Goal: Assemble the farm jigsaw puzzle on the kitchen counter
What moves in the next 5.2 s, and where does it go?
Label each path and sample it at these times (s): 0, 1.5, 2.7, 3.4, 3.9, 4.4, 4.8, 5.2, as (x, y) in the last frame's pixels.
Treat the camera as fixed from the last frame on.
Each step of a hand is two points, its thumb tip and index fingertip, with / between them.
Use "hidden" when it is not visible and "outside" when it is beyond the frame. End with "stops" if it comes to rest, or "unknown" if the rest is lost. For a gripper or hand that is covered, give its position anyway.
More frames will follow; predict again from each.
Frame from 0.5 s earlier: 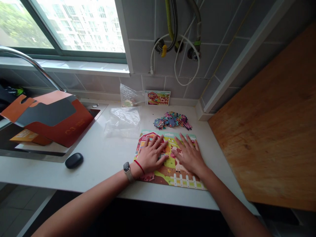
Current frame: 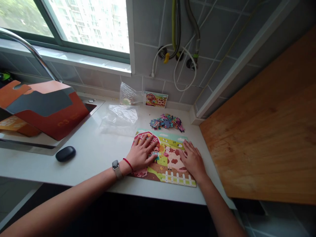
blue and yellow puzzle piece: hidden hidden (163, 130) (169, 141) (170, 141) (163, 142) (161, 139) (166, 141)
dark navy puzzle piece: hidden hidden hidden (156, 123) (156, 123) (165, 141) (165, 137) (159, 133)
left hand: (156, 154)/(158, 141) (157, 155)/(157, 141) (165, 133)/(163, 126) (159, 125)/(158, 118) (159, 126)/(159, 118) (167, 150)/(166, 135) (165, 145)/(163, 130) (161, 138)/(158, 124)
right hand: (180, 149)/(181, 141) (185, 146)/(179, 145) (168, 134)/(164, 130) (180, 131)/(177, 136) (170, 145)/(167, 138) (169, 139)/(169, 146) (175, 133)/(175, 139) (165, 144)/(163, 140)

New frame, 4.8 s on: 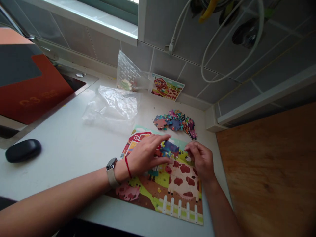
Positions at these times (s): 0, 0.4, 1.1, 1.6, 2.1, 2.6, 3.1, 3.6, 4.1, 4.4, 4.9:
blue and yellow puzzle piece: (166, 153) (172, 153) (166, 157) (171, 154) (174, 155) (172, 153) (170, 150) (167, 150) (168, 153) (166, 155) (166, 155)
dark navy puzzle piece: (171, 146) (163, 138) (169, 150) (191, 158) (181, 142) (183, 148) (181, 137) stops
left hand: (171, 161)/(171, 138) (165, 149)/(165, 128) (170, 167)/(175, 139) (167, 160)/(170, 159) (164, 154)/(170, 157) (162, 149)/(169, 151) (165, 152)/(169, 145) (162, 151)/(170, 145) (160, 149)/(169, 149) (167, 156)/(169, 153) (167, 160)/(166, 156)
right hand: (188, 146)/(185, 152) (169, 155)/(168, 149) (178, 152)/(174, 154) (197, 140)/(195, 156) (199, 141)/(189, 147) (198, 141)/(191, 152) (194, 141)/(190, 143) (185, 144)/(184, 138) (179, 148)/(175, 145) (183, 147)/(179, 145) (157, 127)/(164, 117)

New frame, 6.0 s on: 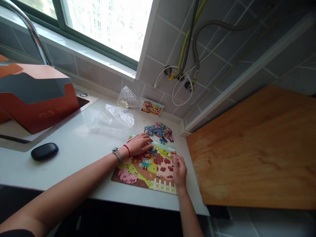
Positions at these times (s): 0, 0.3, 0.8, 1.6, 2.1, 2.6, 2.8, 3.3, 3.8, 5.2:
blue and yellow puzzle piece: (154, 151) (153, 152) (155, 154) (158, 156) (158, 156) (157, 156) (154, 162) (152, 165) stops
left hand: (153, 147)/(153, 142) (152, 157)/(156, 145) (156, 167)/(162, 164) (151, 151)/(154, 148) (149, 148)/(151, 146) (149, 145)/(151, 144) (149, 146)/(152, 145) (150, 146)/(153, 146) (153, 147)/(152, 145) (152, 148)/(153, 147)
right hand: (175, 157)/(171, 156) (169, 152)/(166, 152) (148, 135)/(146, 127) (164, 155)/(163, 152) (166, 156)/(163, 153) (158, 160)/(157, 154) (160, 161)/(156, 158) (160, 161)/(154, 159) (157, 156)/(157, 149) (163, 150)/(163, 149)

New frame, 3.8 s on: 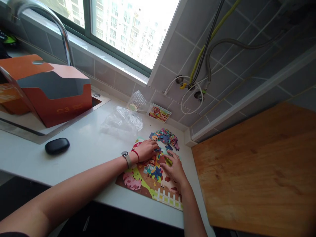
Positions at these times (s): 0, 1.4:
right hand: (163, 163)/(163, 156) (170, 158)/(170, 157)

